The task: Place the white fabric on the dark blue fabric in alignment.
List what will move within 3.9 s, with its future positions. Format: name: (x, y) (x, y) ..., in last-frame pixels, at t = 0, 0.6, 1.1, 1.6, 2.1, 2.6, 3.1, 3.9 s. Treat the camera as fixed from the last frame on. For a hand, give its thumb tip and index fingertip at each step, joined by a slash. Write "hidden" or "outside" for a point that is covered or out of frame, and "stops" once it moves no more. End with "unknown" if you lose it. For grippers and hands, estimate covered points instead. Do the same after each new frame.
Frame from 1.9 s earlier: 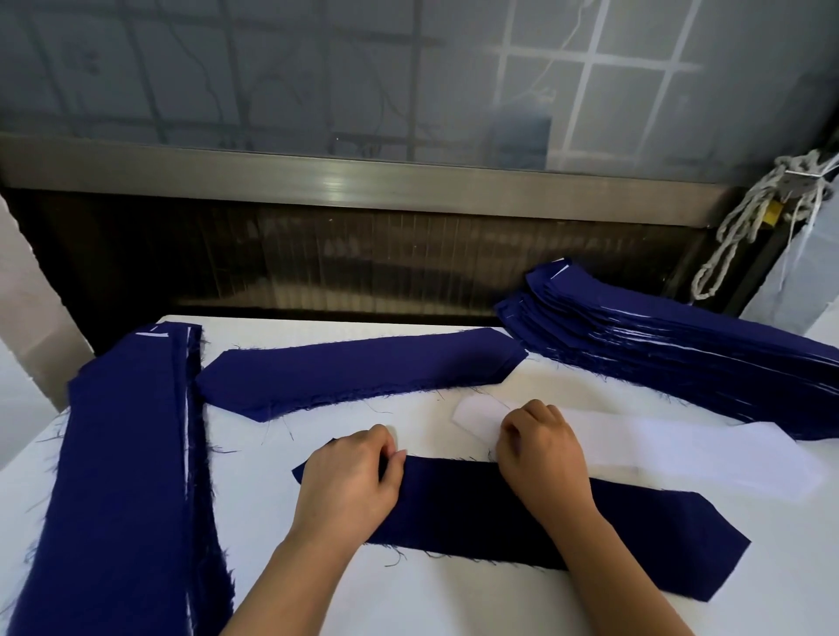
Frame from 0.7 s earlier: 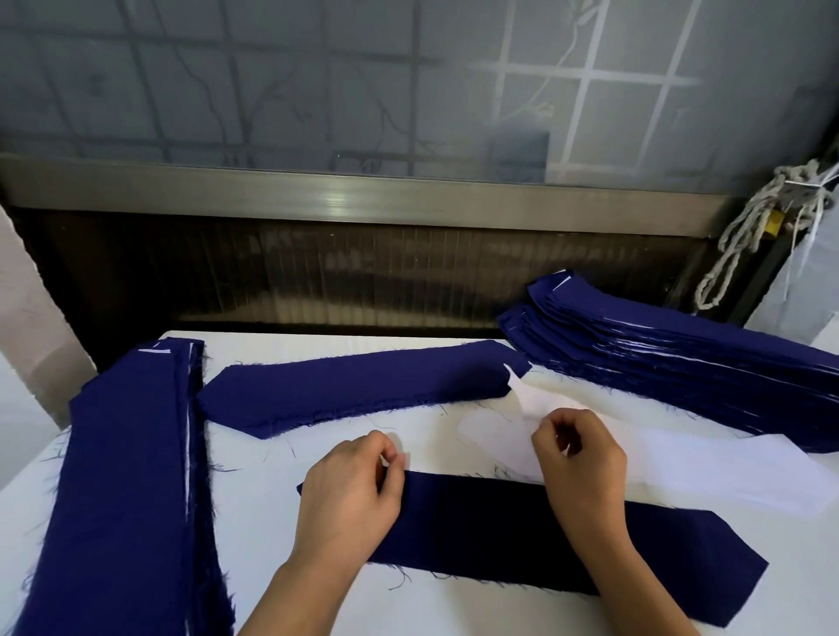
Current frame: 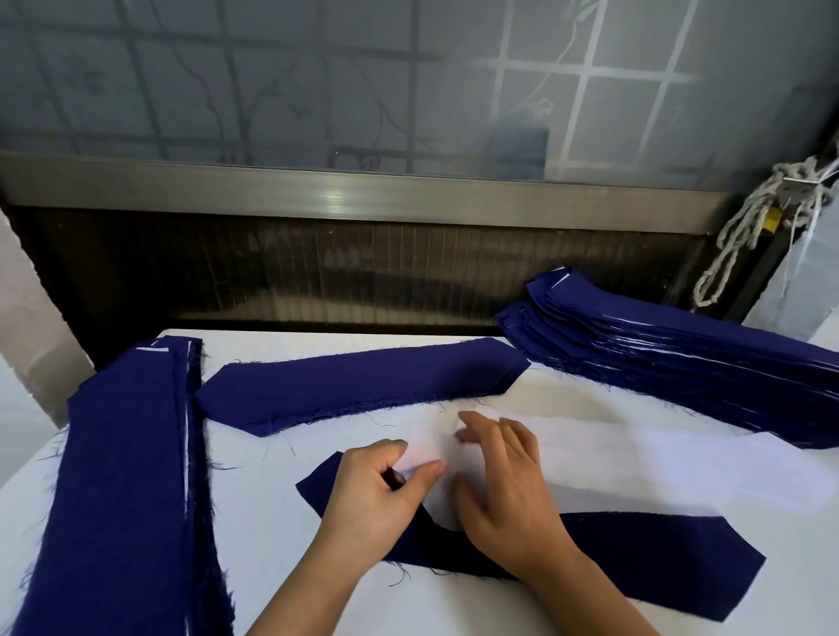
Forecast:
white interfacing strip: (570, 476) (518, 469) (532, 496) (520, 521) stops
left hand: (443, 462)/(386, 486) (373, 421)/(373, 431) (345, 435)/(341, 465) (340, 470)/(340, 482) (348, 467)/(347, 453) (397, 467)/(386, 478) stops
right hand: (464, 480)/(459, 420) (569, 477)/(555, 461) (731, 495)/(737, 475) (695, 515)/(698, 507) (708, 531)/(716, 492) (517, 426)/(512, 425) (510, 445)/(512, 423) (517, 429)/(511, 414)

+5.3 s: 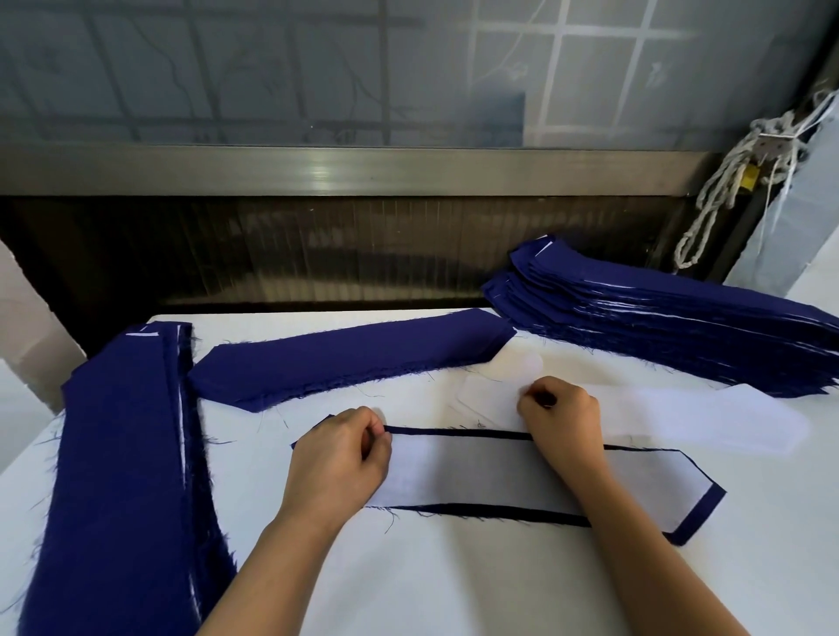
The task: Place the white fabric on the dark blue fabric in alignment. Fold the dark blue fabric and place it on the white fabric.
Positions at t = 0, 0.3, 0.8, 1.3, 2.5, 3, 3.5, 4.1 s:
right hand: (527, 398)/(521, 405) (518, 405)/(512, 407) (505, 406)/(504, 408) (494, 418)/(496, 414) (512, 406)/(516, 413) (519, 406)/(526, 401) (512, 413)/(511, 416) (508, 420)/(511, 421)

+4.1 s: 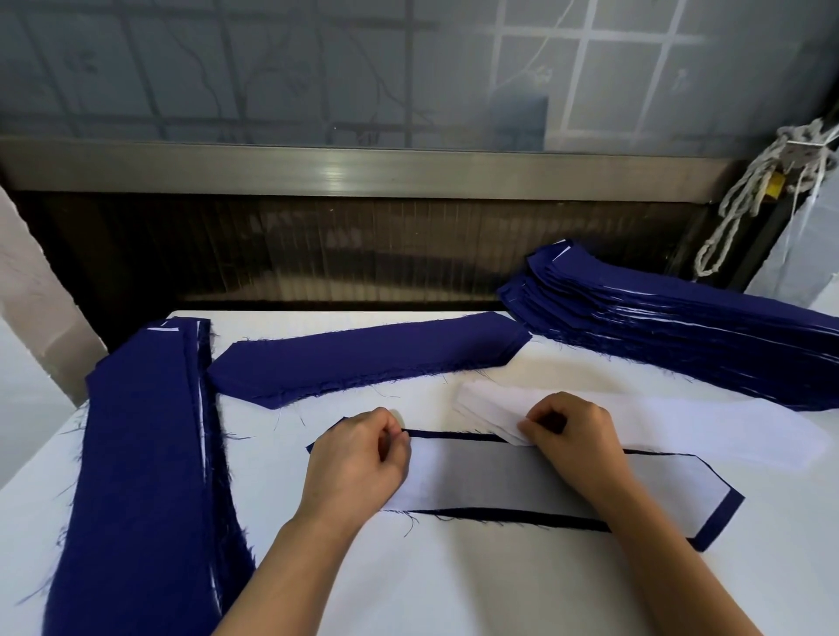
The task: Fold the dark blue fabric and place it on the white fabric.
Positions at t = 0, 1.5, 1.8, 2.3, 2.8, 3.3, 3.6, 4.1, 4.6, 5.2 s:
white interfacing strip: (649, 424) (526, 431) (517, 428) (508, 403) (518, 405) (504, 414) (483, 445) (495, 452) (522, 491) (519, 492)
left hand: (399, 432)/(389, 446) (398, 403)/(399, 414) (380, 389)/(375, 405) (365, 388)/(360, 408) (357, 386)/(351, 405) (311, 383)/(315, 385) (308, 387)/(330, 395) (331, 387)/(339, 419) (351, 429)/(349, 443) (349, 440)/(344, 451)
right hand: (524, 424)/(528, 426) (504, 413)/(519, 380) (549, 430)/(546, 420) (629, 383)/(639, 400) (723, 416)/(713, 425) (698, 433)/(681, 477) (639, 451)/(652, 499) (656, 449)/(651, 461) (697, 483)/(734, 526) (713, 488)/(736, 537)

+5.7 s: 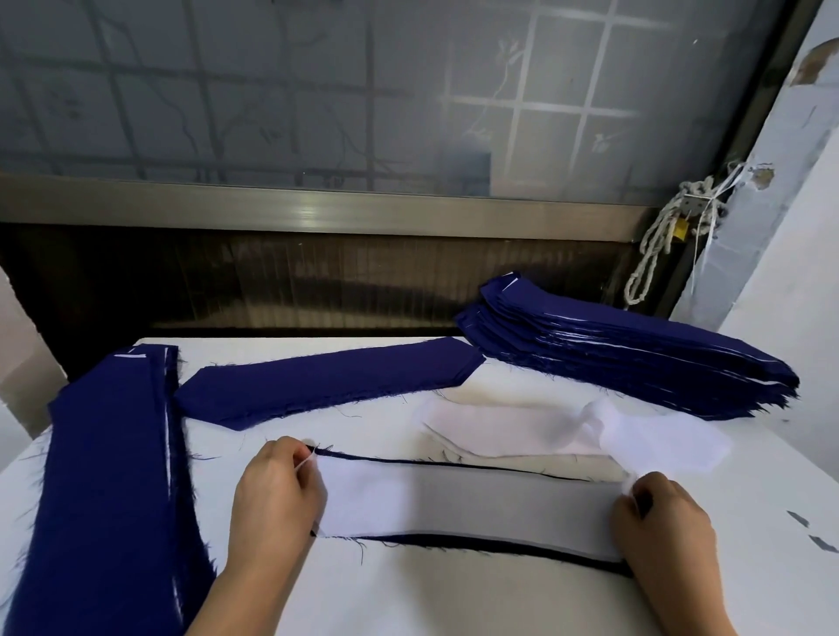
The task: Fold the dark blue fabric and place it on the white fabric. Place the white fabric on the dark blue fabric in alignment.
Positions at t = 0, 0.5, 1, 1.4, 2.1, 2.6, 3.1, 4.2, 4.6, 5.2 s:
dark blue pointed fabric strip: (334, 376) (334, 376) (342, 375) (342, 374) (345, 377) (344, 376) (366, 374) (368, 397) (453, 418) (469, 469)
left hand: (298, 462)/(306, 474) (287, 449)/(280, 416) (242, 395)/(236, 391) (248, 380)/(228, 377) (275, 397)/(277, 407) (243, 379)/(217, 364) (323, 415)/(328, 400) (249, 415)/(263, 395) (271, 399)/(278, 393) (314, 402)/(316, 409)
right hand: (632, 508)/(638, 515) (638, 520)/(648, 492) (627, 512)/(632, 508) (628, 511)/(631, 507) (626, 510)/(631, 509) (625, 507)/(630, 506) (622, 500)/(628, 499) (474, 400)/(453, 389) (644, 421)/(641, 427) (696, 488)/(698, 481)

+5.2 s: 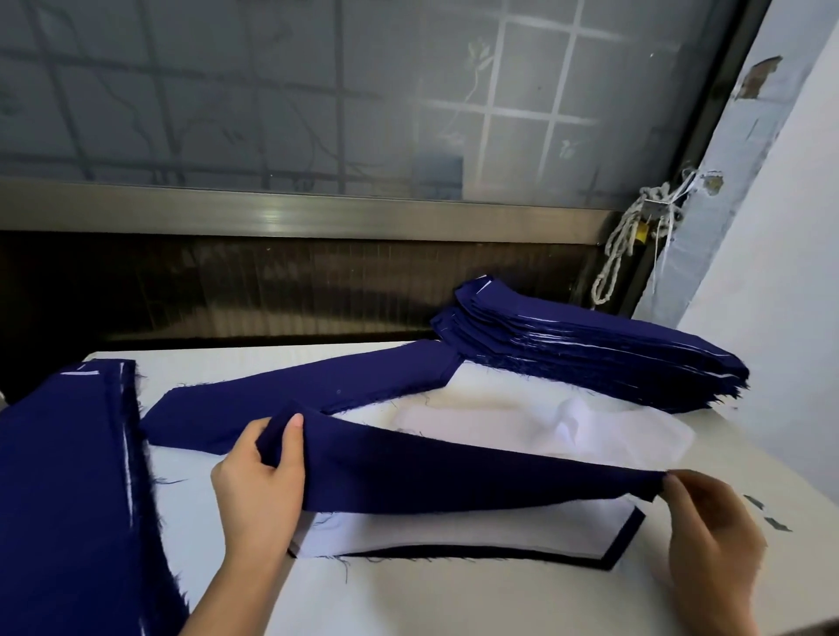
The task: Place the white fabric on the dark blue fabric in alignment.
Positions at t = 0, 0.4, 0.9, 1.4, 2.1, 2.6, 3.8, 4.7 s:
dark blue pointed fabric strip: (452, 476) (453, 475) (462, 488) (463, 507) (462, 520) (467, 523) (463, 524) (40, 591)
left hand: (291, 416)/(293, 423) (285, 414)/(278, 417) (290, 419)/(278, 424) (293, 422)/(293, 430) (287, 464)/(277, 484) (286, 467)/(279, 478) (268, 493)/(278, 476) (80, 348)/(51, 337)
right hand: (666, 480)/(668, 474) (661, 492)/(659, 463) (659, 510)/(655, 493) (631, 487)/(630, 481) (633, 496)/(631, 485) (634, 501)/(636, 491) (625, 499)/(623, 473) outside

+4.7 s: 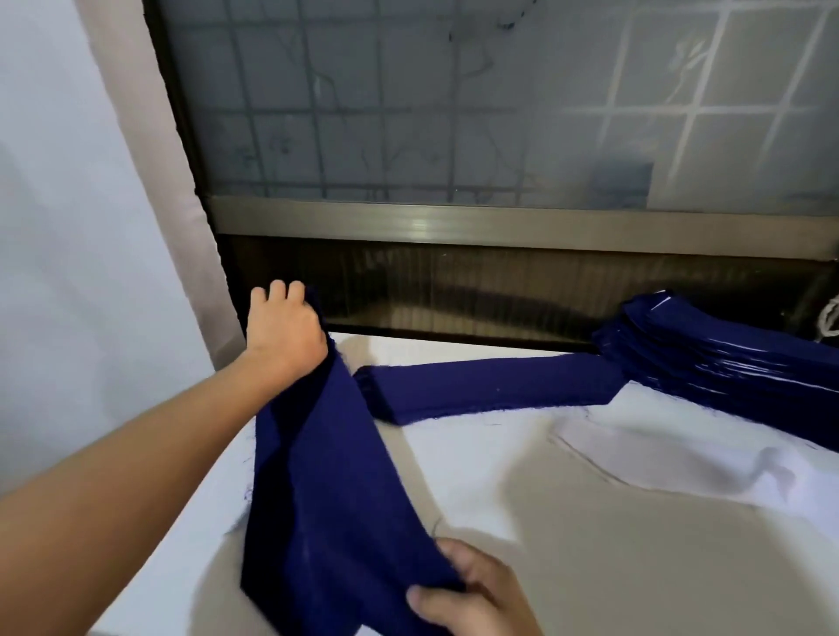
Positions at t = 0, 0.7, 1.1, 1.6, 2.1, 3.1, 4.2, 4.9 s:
dark blue pointed fabric strip: (347, 485) (302, 472) (351, 499) stops
dark blue pointed fabric strip: (488, 384) (488, 384) (486, 385) (500, 388) (499, 390) (571, 436) (573, 473) (593, 518)
left hand: (320, 324)/(302, 315) (316, 363)/(305, 353) (390, 381)/(375, 377) (385, 392)/(375, 383) (394, 393)/(387, 396) (591, 509)/(606, 510) (393, 405)/(386, 402) (455, 425)/(450, 410)
right hand: (399, 617)/(383, 571) (323, 575)/(356, 497) (502, 527)/(513, 527) (601, 515)/(601, 519) (612, 522)/(613, 525) (608, 525)/(596, 461) (814, 513)/outside (759, 520)/(758, 511)

